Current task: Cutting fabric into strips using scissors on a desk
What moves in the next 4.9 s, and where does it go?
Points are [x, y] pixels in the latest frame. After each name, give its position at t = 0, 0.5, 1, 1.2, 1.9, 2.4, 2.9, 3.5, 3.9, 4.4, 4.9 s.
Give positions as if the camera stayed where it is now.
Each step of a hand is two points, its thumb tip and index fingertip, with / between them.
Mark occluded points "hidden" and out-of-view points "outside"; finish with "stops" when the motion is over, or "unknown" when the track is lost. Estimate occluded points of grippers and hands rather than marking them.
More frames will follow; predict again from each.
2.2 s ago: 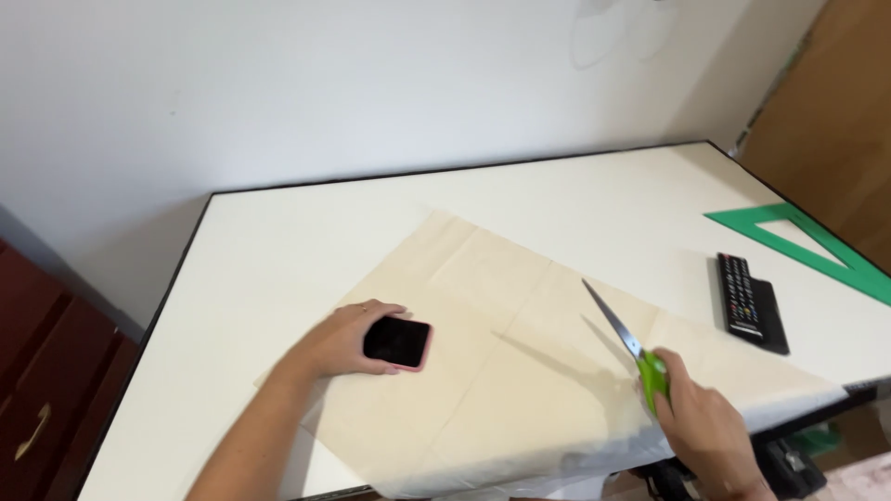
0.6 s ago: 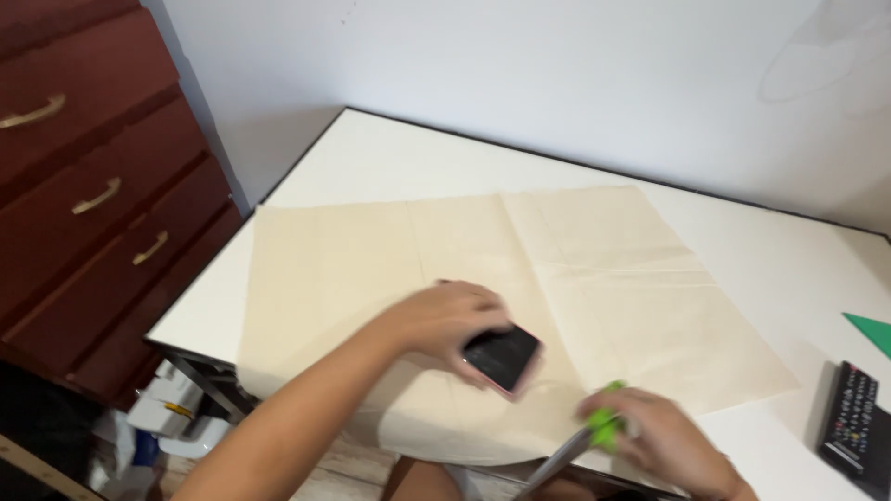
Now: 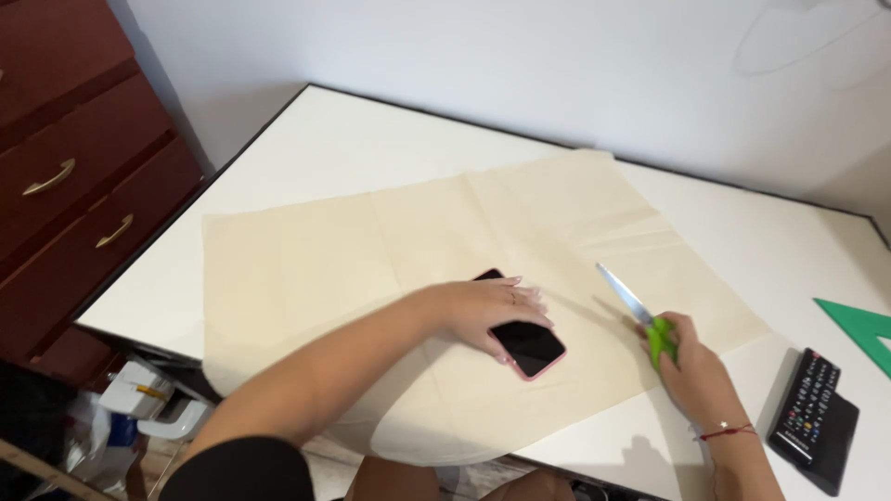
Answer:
smartphone in pink case: [522, 335] [505, 327] stops
green-handled scissors: [647, 321] [612, 486] outside outside outside outside outside outside [482, 495] [477, 482] [479, 481]
large cream fabric sheet: [508, 278] [499, 294] [469, 314] [470, 319] [465, 323] stops
left hand: [509, 369]/[554, 333] [453, 467]/[467, 453] [452, 459]/[464, 461] [456, 464]/[462, 451] [457, 467]/[462, 450] [457, 469]/[462, 452] [455, 470]/[465, 463] [455, 471]/[466, 473] [455, 468]/[464, 491] [450, 471]/[459, 460] [439, 470]/[452, 490]
right hand: [655, 349]/[657, 328] [647, 477]/[609, 454] outside outside outside outside outside outside outside outside outside

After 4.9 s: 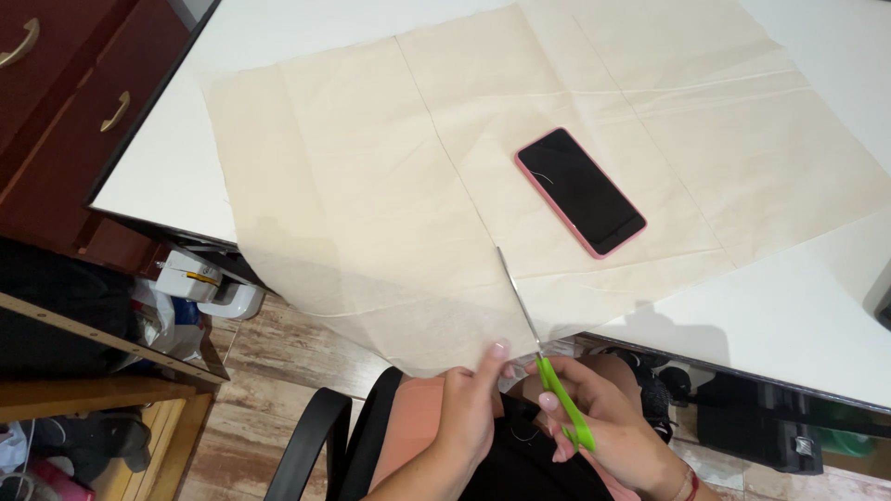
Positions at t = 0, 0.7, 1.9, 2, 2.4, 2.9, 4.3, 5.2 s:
green-handled scissors: [540, 354] [526, 302] [508, 265] [507, 267] [507, 269] [500, 238] [666, 227] [603, 202]
large cream fabric sheet: [529, 195] [526, 190] [524, 191] [524, 192] [526, 193] [528, 192] [531, 189] [583, 166]
left hand: [497, 344]/[511, 363] [474, 331]/[469, 309] [473, 335]/[481, 360] [472, 335]/[479, 350] [469, 337]/[475, 330] [472, 334]/[478, 333] [512, 404]/[512, 407] [445, 310]/[458, 269]
right hand: [537, 399]/[522, 373] [525, 333]/[502, 330] [507, 291]/[484, 289] [506, 292]/[485, 290] [502, 298]/[484, 298] [496, 258]/[481, 275] [654, 304]/[638, 242] [586, 245]/[613, 188]

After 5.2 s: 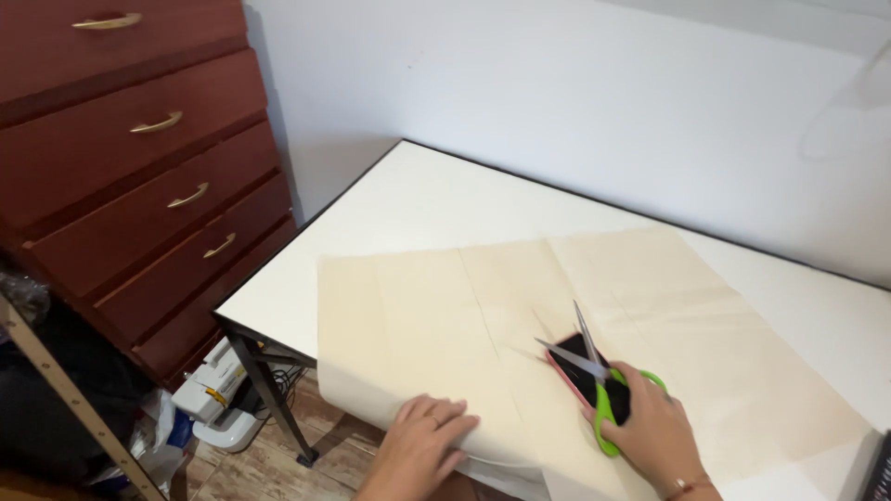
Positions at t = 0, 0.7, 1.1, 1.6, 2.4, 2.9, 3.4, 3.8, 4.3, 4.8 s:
smartphone in pink case: [585, 373] [554, 338] [531, 288] [522, 294] stops
green-handled scissors: [601, 373] [574, 329] [547, 269] [618, 411] [595, 480] [535, 443] [520, 422] [516, 423] stops
large cream fabric sheet: [585, 341] [571, 373] [560, 364] [567, 369] stops
left hand: [463, 451]/[479, 412] [476, 459]/[496, 421] [486, 466]/[493, 423] [494, 459]/[506, 450] [488, 436]/[495, 432] [488, 446]/[494, 437] [485, 448]/[493, 438] [485, 453]/[492, 441] stops
right hand: [588, 409]/[609, 363] [560, 372]/[586, 327] [535, 297]/[562, 272] [636, 449]/[605, 427] [625, 496]/[581, 500] [545, 463]/[522, 449] [520, 441]/[496, 438] [515, 446]/[497, 454] [510, 448]/[496, 456] [508, 452]/[494, 457]

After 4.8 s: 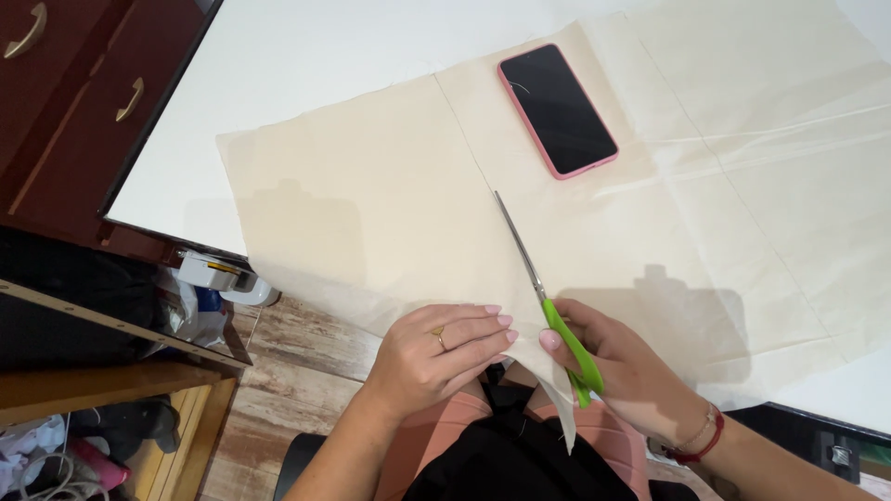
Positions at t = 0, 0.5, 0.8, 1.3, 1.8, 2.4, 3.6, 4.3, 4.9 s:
green-handled scissors: [543, 296] [522, 248] [520, 249] [516, 244] [504, 211] [506, 209] [488, 197] [483, 192] [471, 167]
large cream fabric sheet: [615, 202] [615, 201] [614, 201] [620, 202] [624, 199] [643, 190] stops
left hand: [504, 349]/[513, 336] [502, 350]/[511, 336] [499, 352]/[509, 338] [500, 352]/[509, 338] [496, 352]/[505, 340] [458, 218]/[432, 155] [447, 231]/[398, 171] stops
right hand: [538, 334]/[519, 332] [522, 279]/[519, 298] [520, 282]/[500, 284] [513, 277]/[492, 274] [501, 233]/[526, 263] [512, 234]/[504, 240] [488, 217]/[482, 232] [484, 213]/[479, 225] [470, 187]/[470, 209]

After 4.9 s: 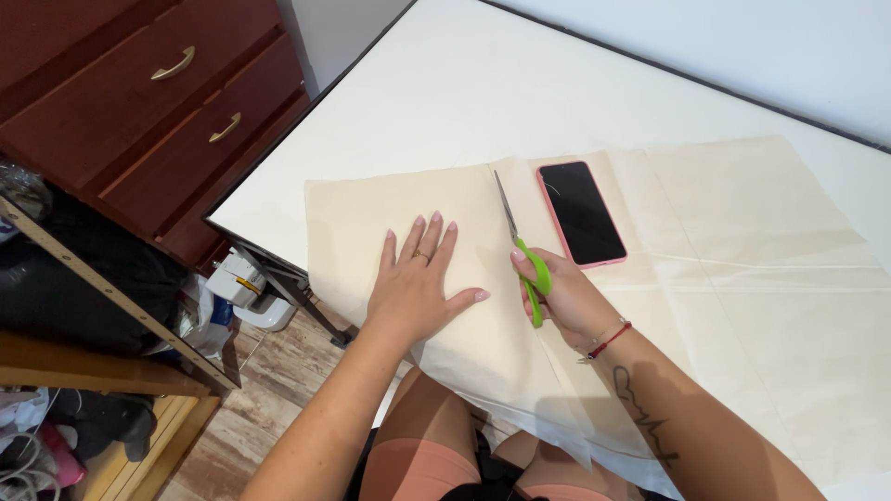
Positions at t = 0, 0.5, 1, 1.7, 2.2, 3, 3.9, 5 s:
green-handled scissors: [517, 238] [514, 237] [507, 214] [502, 196] [502, 197] [719, 293] [786, 377] hidden
cream fabric strip: hidden hidden hidden hidden hidden [427, 281] [587, 403] hidden
left hand: [488, 289]/[453, 228] [487, 290]/[452, 228] [486, 290]/[451, 227] [487, 291]/[451, 229] [487, 291]/[452, 230] [391, 251]/[368, 208] outside unknown
right hand: [514, 254]/[507, 274] [509, 254]/[504, 267] [502, 222]/[503, 248] [496, 206]/[496, 230] [498, 209]/[497, 231] [695, 327]/[724, 281] [720, 460]/[778, 401] outside

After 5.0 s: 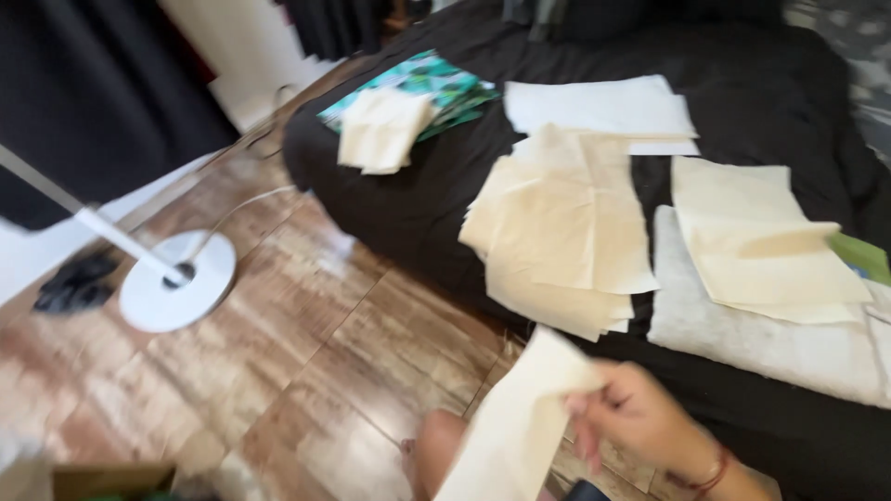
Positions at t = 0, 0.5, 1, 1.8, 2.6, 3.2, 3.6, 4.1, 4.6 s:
cream fabric strip: [515, 424] [547, 220] [492, 228] hidden hidden hidden hidden hidden hidden
right hand: [564, 401]/[569, 421] [573, 154]/[608, 128] [366, 387]/[350, 379] unknown

